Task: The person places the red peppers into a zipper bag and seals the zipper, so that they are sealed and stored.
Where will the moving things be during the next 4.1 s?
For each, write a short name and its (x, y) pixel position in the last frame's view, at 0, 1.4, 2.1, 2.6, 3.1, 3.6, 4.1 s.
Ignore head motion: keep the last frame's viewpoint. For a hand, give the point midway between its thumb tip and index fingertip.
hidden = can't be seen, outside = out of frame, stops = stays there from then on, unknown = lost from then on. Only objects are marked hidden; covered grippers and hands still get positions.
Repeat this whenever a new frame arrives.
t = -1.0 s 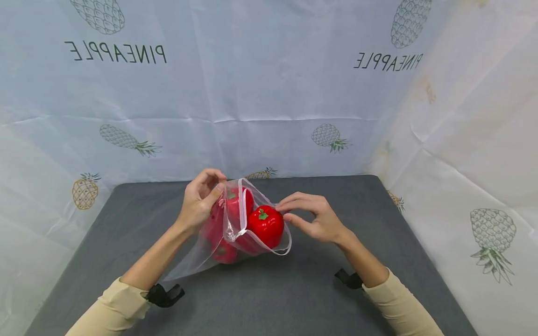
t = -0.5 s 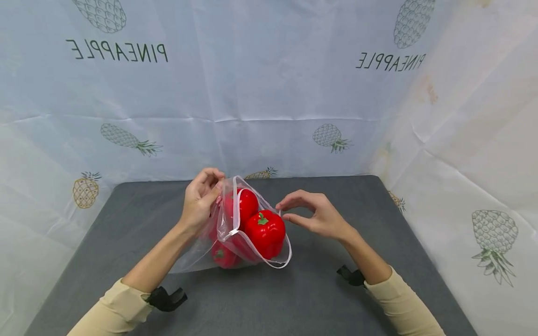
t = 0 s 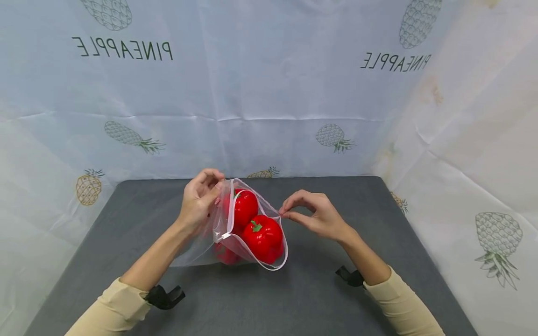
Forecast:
clear zipper bag of red peppers: (240, 230) (245, 216) (249, 205) (251, 198) (253, 199) (250, 202) (251, 205)
left hand: (221, 182) (208, 232) (198, 189) (214, 167) (218, 172) (213, 172) (209, 179)
right hand: (286, 218) (282, 193) (301, 173) (290, 168) (294, 168) (288, 173) (294, 174)

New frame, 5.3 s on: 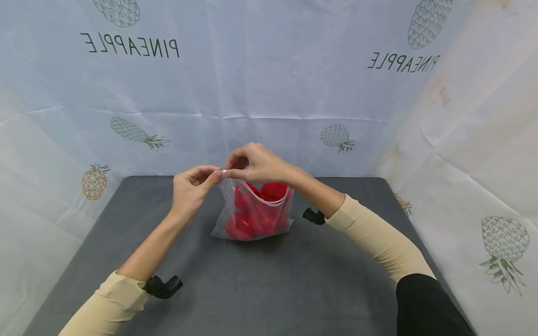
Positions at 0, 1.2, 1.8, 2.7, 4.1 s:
clear zipper bag of red peppers: (253, 207) (248, 202) (247, 204) (235, 199) (252, 211)
left hand: (219, 172) (209, 166) (216, 174) (185, 169) (228, 187)
right hand: (224, 177) (251, 171) (246, 179) (277, 162) (293, 180)

